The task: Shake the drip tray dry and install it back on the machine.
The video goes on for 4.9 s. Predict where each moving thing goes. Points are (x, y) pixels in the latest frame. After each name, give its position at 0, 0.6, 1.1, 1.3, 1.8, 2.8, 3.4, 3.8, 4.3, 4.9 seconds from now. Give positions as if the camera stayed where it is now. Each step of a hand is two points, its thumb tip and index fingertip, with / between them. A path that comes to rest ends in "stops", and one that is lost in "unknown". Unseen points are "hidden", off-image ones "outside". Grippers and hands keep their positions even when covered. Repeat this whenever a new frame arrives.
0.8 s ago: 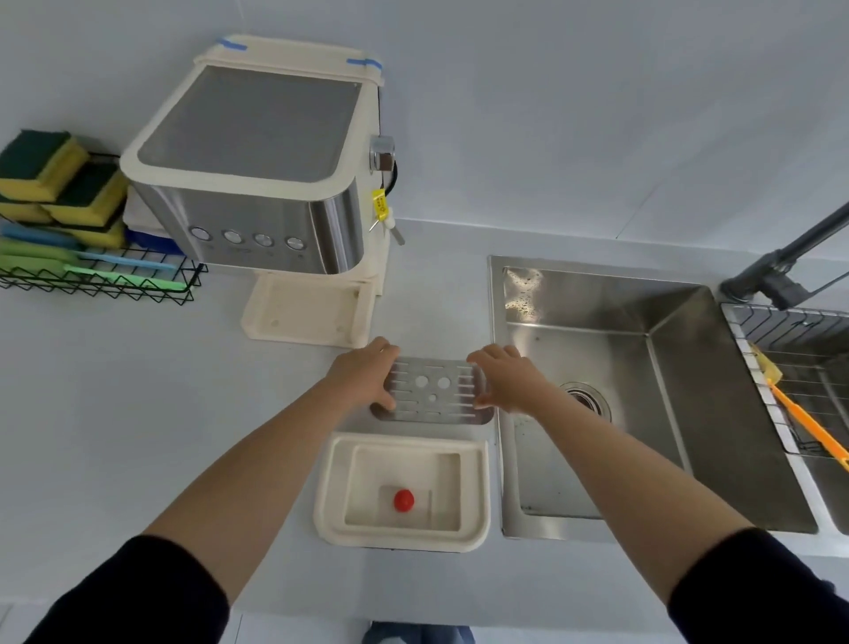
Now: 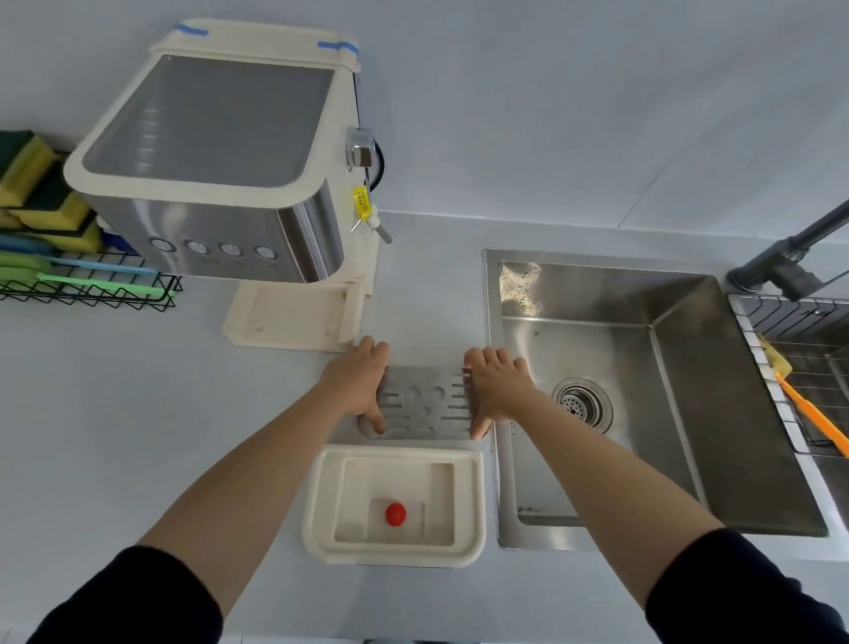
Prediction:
perforated metal drip tray grate: (424, 402) (420, 378) (405, 475) (398, 500) (394, 507) (396, 504) (370, 472) (285, 374) (279, 330) (291, 327)
cream plastic drip tray with red float: (395, 505) (395, 505) (395, 505) (395, 505) (395, 505) (396, 499) (370, 468) (297, 376) (295, 337) (303, 336)
left hand: (385, 434)/(380, 371) (373, 387)/(350, 355) (349, 484)/(327, 469) (342, 509)/(318, 491) (336, 512)/(311, 501) (334, 510)/(328, 477) (305, 484)/(293, 452) (224, 376)/(219, 355) (225, 322)/(225, 311) (239, 326)/(240, 318)
right hand: (467, 434)/(469, 363) (470, 397)/(475, 344) (460, 491)/(481, 448) (453, 512)/(476, 469) (450, 516)/(471, 482) (456, 512)/(461, 484) (445, 461)/(439, 441) (359, 372)/(349, 363) (349, 334)/(339, 337) (354, 332)/(342, 333)

